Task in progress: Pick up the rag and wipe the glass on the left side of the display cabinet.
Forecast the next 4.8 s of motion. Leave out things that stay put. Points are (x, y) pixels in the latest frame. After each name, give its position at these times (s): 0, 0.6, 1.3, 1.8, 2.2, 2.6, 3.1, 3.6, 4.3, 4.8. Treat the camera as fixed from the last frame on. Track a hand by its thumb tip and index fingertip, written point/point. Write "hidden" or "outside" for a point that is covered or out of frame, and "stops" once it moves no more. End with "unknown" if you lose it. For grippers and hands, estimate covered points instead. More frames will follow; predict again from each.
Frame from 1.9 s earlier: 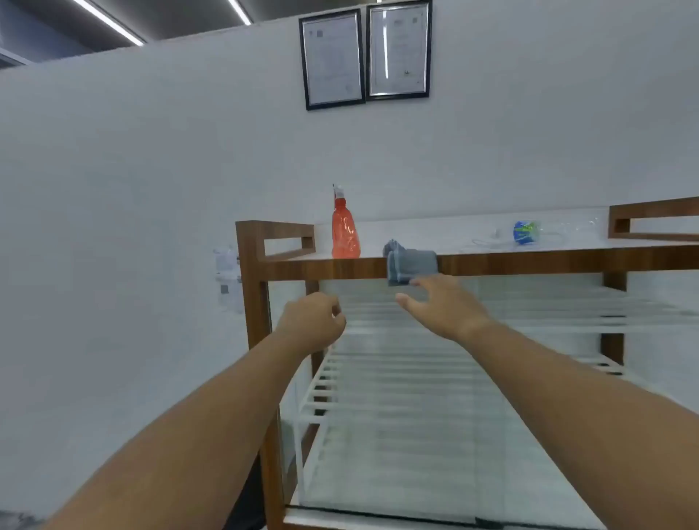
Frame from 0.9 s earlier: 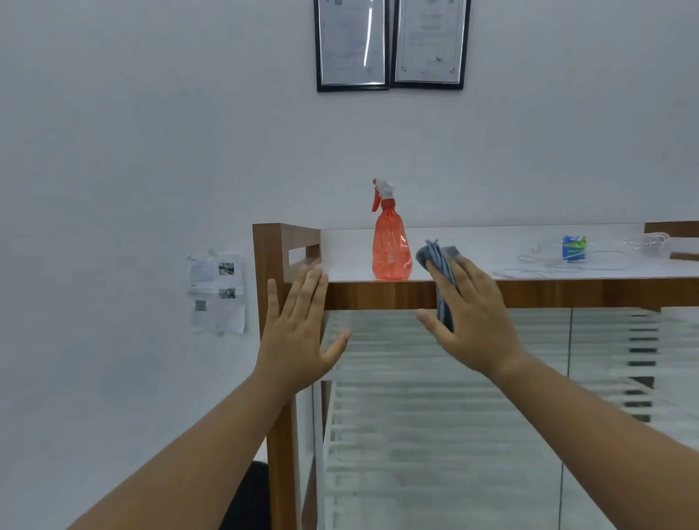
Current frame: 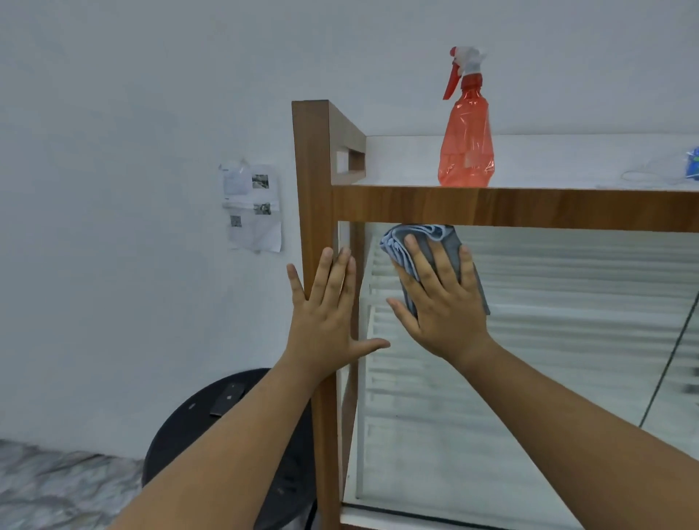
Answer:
blue-gray folded rag: (433, 266) (437, 268) (427, 357) (408, 301) (471, 318) outside (460, 339) (604, 340) (440, 390) (605, 402)
left hand: (387, 333)/(344, 257) (388, 334)/(346, 257) (390, 398)/(348, 321) (389, 401)/(349, 322) (389, 397)/(348, 321) (387, 393)/(347, 319) (387, 392)/(347, 321) (382, 386)/(348, 317) (384, 445)/(347, 382) (370, 435)/(343, 365)
right hand: (391, 293)/(401, 245) (391, 297)/(400, 248) (383, 374)/(398, 332) (360, 321)/(377, 271) (426, 337)/(448, 290) (644, 348)/outside (407, 352)/(431, 308) (554, 355)/(591, 309) (396, 397)/(416, 360) (562, 409)/(597, 375)

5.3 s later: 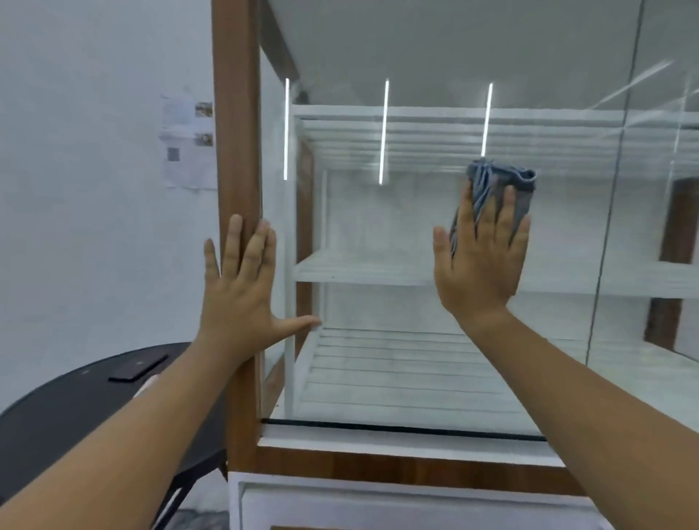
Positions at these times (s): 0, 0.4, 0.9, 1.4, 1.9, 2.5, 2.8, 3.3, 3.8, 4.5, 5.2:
blue-gray folded rag: (496, 208) (328, 262) (645, 280) (381, 329) (559, 359) (391, 391) (349, 389) (545, 401) (409, 394) (343, 212) (376, 255)
left hand: (318, 318)/(269, 230) (314, 350)/(268, 270) (314, 357)/(270, 269) (307, 395)/(266, 311) (315, 400)/(276, 315) (308, 396)/(265, 312) stops
right hand: (444, 221)/(485, 177) (290, 292)/(295, 243) (590, 282)/(638, 249) (333, 353)/(354, 304) (511, 380)/(544, 338) (334, 415)/(373, 364) (285, 432)/(327, 366) (482, 428)/(527, 379) (347, 431)/(386, 372) (318, 271)/(304, 212) (350, 296)/(344, 246)

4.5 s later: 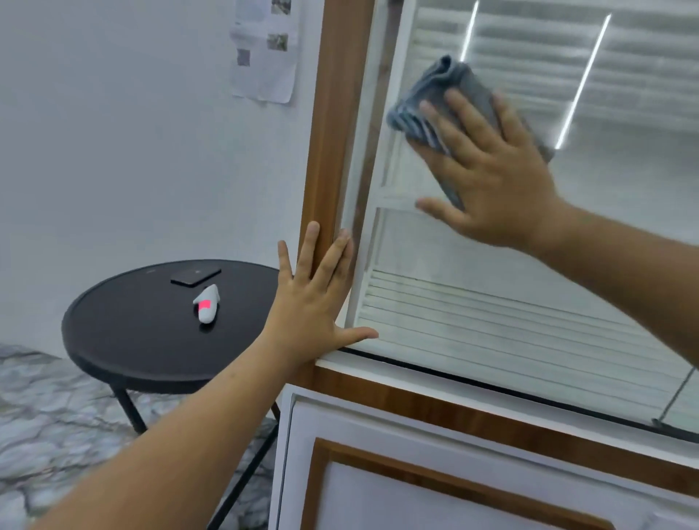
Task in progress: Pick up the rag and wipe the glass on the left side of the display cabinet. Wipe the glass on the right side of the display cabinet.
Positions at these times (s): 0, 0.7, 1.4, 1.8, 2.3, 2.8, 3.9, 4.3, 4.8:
blue-gray folded rag: (463, 126) (486, 187) outside outside outside outside outside outside outside
left hand: (376, 326)/(346, 237) (374, 325)/(344, 238) outside/(689, 175) outside outside outside outside outside outside
right hand: (415, 196)/(412, 121) (442, 232)/(448, 172) outside outside outside outside outside outside outside

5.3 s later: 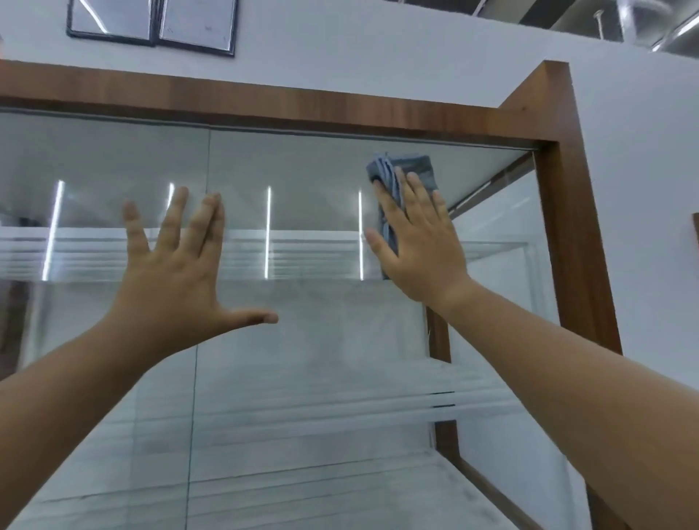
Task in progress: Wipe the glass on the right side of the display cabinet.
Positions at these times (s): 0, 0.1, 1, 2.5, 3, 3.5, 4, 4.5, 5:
blue-gray folded rag: (404, 208) (459, 210) (489, 224) (306, 438) (543, 427) (359, 517) outside outside outside
left hand: (272, 314)/(215, 206) (272, 315)/(216, 206) (277, 446)/(213, 328) outside/(211, 425) outside/(211, 427) outside/(202, 517) outside/(196, 519) outside/(199, 518) outside/(195, 523)
right hand: (369, 229)/(384, 176) (424, 227)/(442, 178) (443, 230)/(477, 192) (268, 488)/(273, 422) (501, 438)/(531, 391) outside/(333, 488) outside/(485, 504) outside outside

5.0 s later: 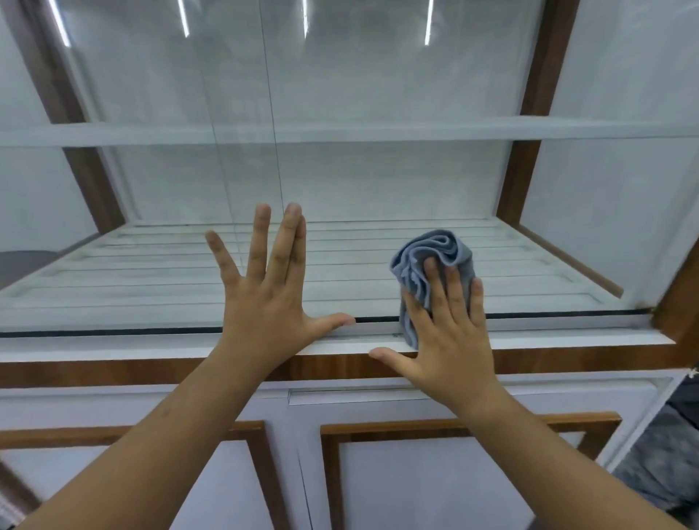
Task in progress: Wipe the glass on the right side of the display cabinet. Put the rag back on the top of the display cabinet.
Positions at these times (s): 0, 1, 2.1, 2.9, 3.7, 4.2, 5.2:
blue-gray folded rag: (435, 282) (404, 170) outside outside outside hidden outside
left hand: (349, 308)/(287, 211) (368, 229)/(301, 118) outside outside outside unknown
right hand: (375, 342)/(416, 267) (355, 220)/(366, 149) outside outside outside unknown

